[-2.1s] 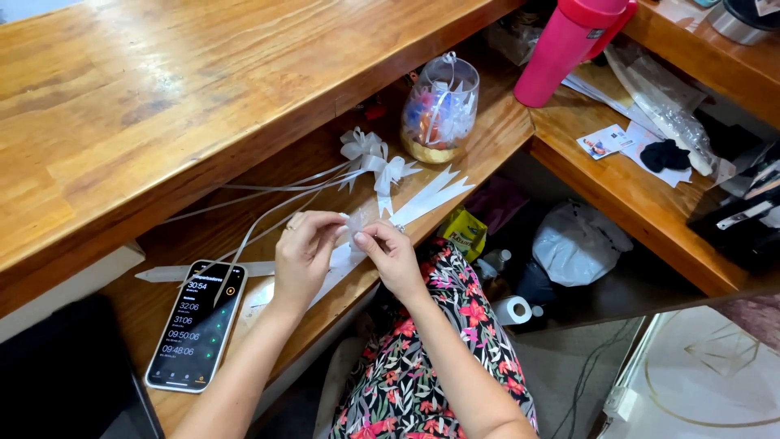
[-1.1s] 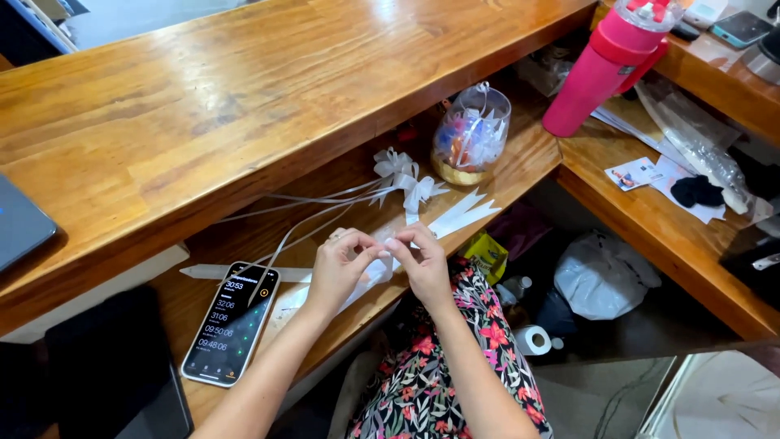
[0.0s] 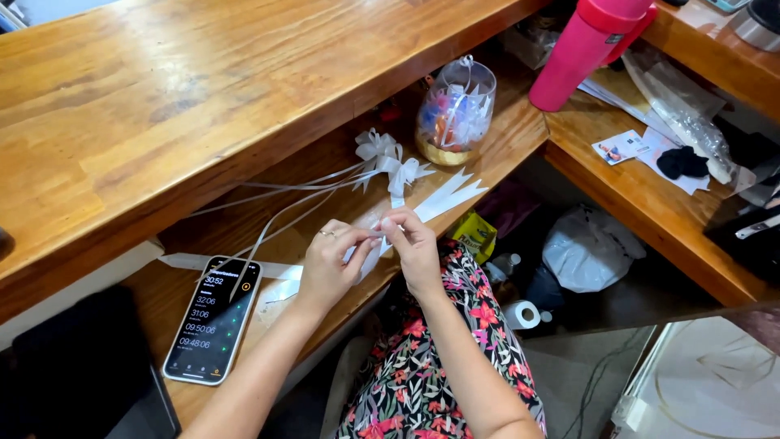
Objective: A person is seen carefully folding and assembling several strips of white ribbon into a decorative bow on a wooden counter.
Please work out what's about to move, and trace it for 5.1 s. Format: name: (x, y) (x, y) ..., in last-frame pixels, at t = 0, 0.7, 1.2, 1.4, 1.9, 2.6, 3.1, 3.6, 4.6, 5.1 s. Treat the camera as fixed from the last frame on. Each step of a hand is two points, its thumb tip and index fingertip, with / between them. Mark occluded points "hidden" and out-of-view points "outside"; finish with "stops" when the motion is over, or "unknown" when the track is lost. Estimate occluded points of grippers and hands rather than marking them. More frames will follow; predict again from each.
left hand: (375, 237)/(376, 238) (376, 238)/(376, 241) (377, 239)/(376, 243) (376, 239)/(376, 244) (374, 238)/(375, 244) (375, 241)/(373, 246) (374, 239)/(372, 246) (372, 234)/(366, 237) (347, 217)/(350, 223) (359, 224)/(361, 228)
right hand: (386, 218)/(377, 227) (383, 226)/(375, 227) (389, 223)/(376, 230) (387, 224)/(375, 229) (387, 224)/(372, 228) (382, 223)/(373, 227) (376, 229)/(373, 233) (381, 227)/(382, 231) (369, 228)/(366, 231) (370, 224)/(366, 234)

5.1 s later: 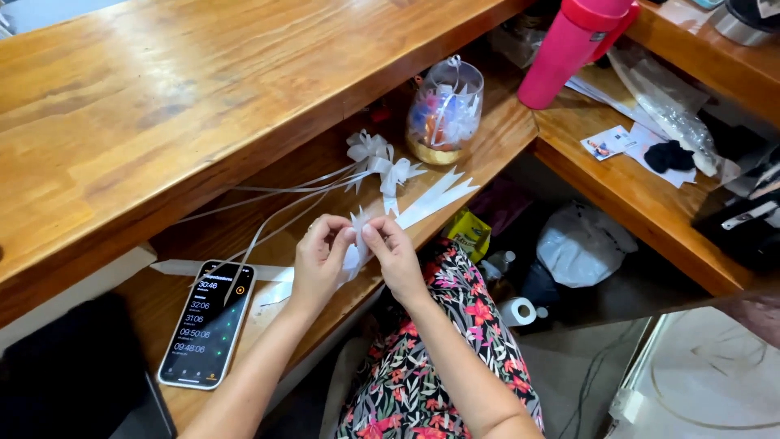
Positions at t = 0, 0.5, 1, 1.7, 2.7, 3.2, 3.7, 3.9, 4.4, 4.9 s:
left hand: (352, 225)/(354, 229) (344, 223)/(350, 235) (343, 224)/(349, 236) (340, 221)/(348, 234) (354, 228)/(352, 226) (351, 226)/(351, 229) (358, 229)/(354, 232) (363, 235)/(357, 236) (337, 217)/(339, 221) (320, 213)/(323, 215)
right hand: (363, 225)/(360, 235) (360, 226)/(356, 237) (361, 229)/(357, 238) (357, 232)/(353, 242) (362, 228)/(359, 237) (363, 229)/(359, 236) (361, 238)/(362, 219) (362, 239)/(364, 223) (353, 246)/(357, 241) (362, 231)/(373, 208)

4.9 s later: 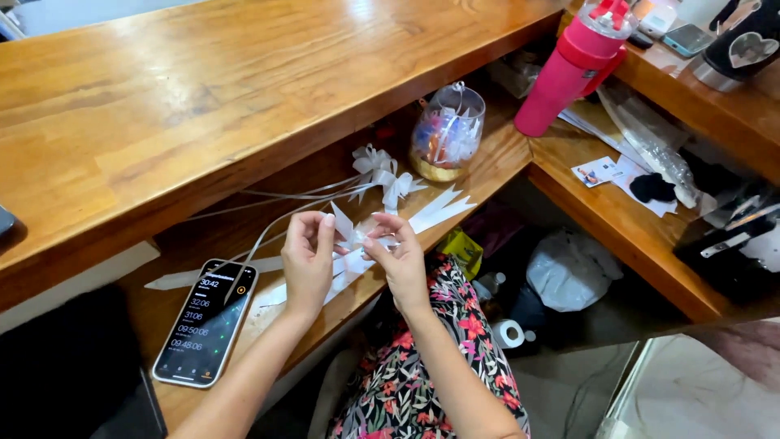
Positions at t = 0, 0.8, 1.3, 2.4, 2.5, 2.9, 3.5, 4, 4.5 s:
white ribbon pull bow: (349, 246) (349, 246) (347, 247) (379, 235) (379, 236) (373, 235) (383, 239) (383, 236) (382, 244)
left hand: (327, 219)/(328, 221) (323, 219)/(323, 218) (327, 218)/(327, 217) (373, 244)/(372, 246) (373, 245)/(370, 248) (366, 242)/(366, 242) (379, 254)/(374, 253) (376, 252)/(371, 255) (382, 257)/(377, 250)
right hand: (364, 238)/(376, 217) (355, 246)/(361, 237) (351, 250)/(358, 242) (387, 228)/(390, 231) (388, 228)/(391, 231) (396, 227)/(388, 209) (381, 232)/(389, 230) (382, 232)/(383, 223) (384, 233)/(390, 229)

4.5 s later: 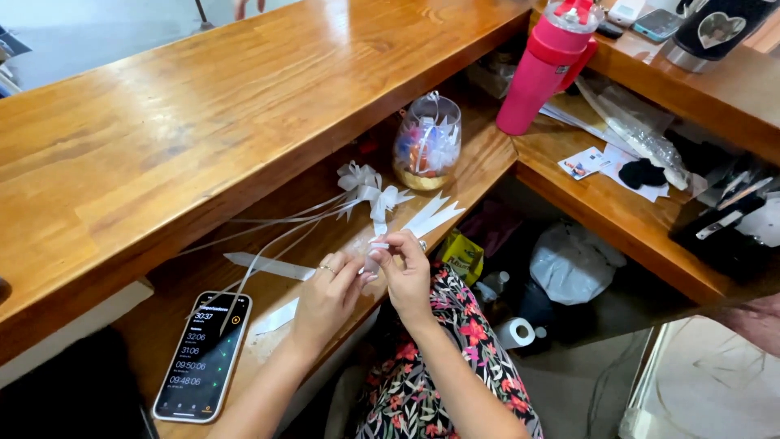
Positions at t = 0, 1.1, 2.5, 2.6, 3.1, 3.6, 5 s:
white ribbon pull bow: (369, 259) (368, 259) (344, 248) (339, 247) (332, 240) (352, 231) (349, 232)
left hand: (371, 271)/(366, 265) (371, 271)/(366, 270) (352, 210)/(347, 210) (348, 204)/(341, 205) (297, 170)/(281, 154) (338, 246)/(329, 256) (333, 233)/(347, 217)
right hand: (370, 247)/(375, 243) (370, 243)/(372, 250) (338, 241)/(335, 236) (333, 246)/(331, 241) (335, 239)/(334, 242) (345, 237)/(346, 230) (369, 213)/(363, 210)

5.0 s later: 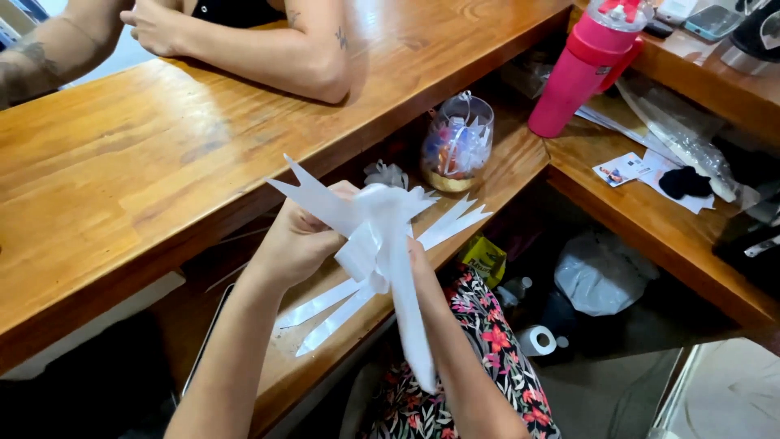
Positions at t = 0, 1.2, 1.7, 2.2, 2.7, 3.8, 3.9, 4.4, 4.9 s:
white ribbon pull bow: (378, 232) (376, 250) (366, 254) (356, 251) (351, 208) (397, 223) (399, 225) (374, 240) (381, 238)
left hand: (368, 234)/(384, 219) (379, 251)/(384, 245) (375, 258)/(375, 255) (365, 252)/(368, 248) (326, 207)/(327, 214) (312, 236)/(317, 201) (325, 243)/(325, 207) (352, 258)/(351, 226) (373, 260)/(365, 236)
right hand: (396, 213)/(390, 210) (382, 260)/(372, 260) (371, 257)/(375, 260) (377, 239)/(372, 245) (432, 213)/(422, 177) (374, 255)/(404, 188) (385, 261)/(414, 187) (392, 250)/(397, 202) (438, 222)/(436, 201)

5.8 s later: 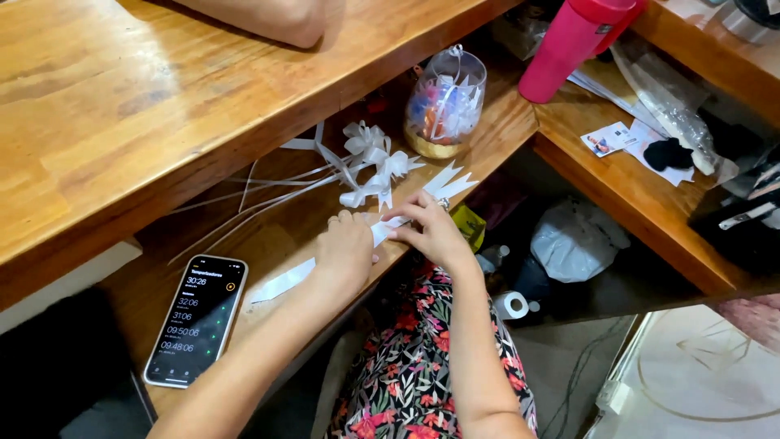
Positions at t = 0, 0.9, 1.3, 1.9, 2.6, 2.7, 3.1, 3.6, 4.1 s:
white ribbon strip: (383, 229) (378, 233) (384, 231) (394, 230) (326, 275) (326, 287) (345, 253) (363, 268) (375, 267)
left hand: (376, 259)/(352, 230) (361, 244)/(351, 224) (378, 254)/(361, 229) (378, 248)/(370, 241) (366, 177)/(358, 173) (366, 184)/(362, 180) (366, 162)/(366, 144) (376, 186)/(373, 179) (387, 199)/(387, 177)
right hand: (389, 235)/(386, 221) (379, 242)/(383, 211) (379, 241)/(390, 220) (413, 193)/(399, 197) (341, 225)/(342, 220) (353, 214)/(352, 199) (377, 201)/(377, 203) (381, 201)/(374, 198) (392, 201)/(380, 201)

